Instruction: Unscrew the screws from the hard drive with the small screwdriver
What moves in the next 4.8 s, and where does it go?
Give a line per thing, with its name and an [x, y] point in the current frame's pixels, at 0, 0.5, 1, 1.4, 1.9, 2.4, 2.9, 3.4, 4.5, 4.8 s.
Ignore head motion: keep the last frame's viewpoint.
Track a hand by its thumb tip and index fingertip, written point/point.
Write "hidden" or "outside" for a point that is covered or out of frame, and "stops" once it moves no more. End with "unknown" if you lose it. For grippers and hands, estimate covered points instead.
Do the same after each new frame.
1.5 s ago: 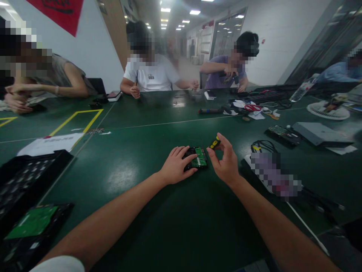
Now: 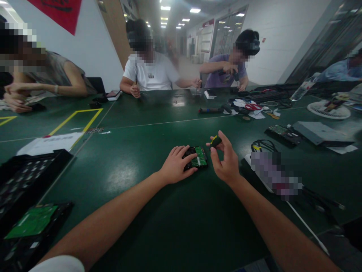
small black and yellow screwdriver: [216, 141] [217, 142] [218, 145] [219, 144] [222, 149] [213, 151] [211, 147] [210, 149] [209, 157] [208, 157]
hard drive with green circuit board: [195, 158] [194, 157] [195, 158] [195, 158] [194, 158] [195, 158] [195, 158] [193, 166] [187, 164] [187, 164]
right hand: [212, 149]/[219, 132] [212, 149]/[221, 131] [209, 150]/[222, 136] [211, 149]/[224, 136] [219, 149]/[219, 144] [212, 151]/[212, 150] [210, 147]/[211, 146] [209, 148]/[210, 148] [205, 155]/[204, 156] [204, 156]/[204, 158]

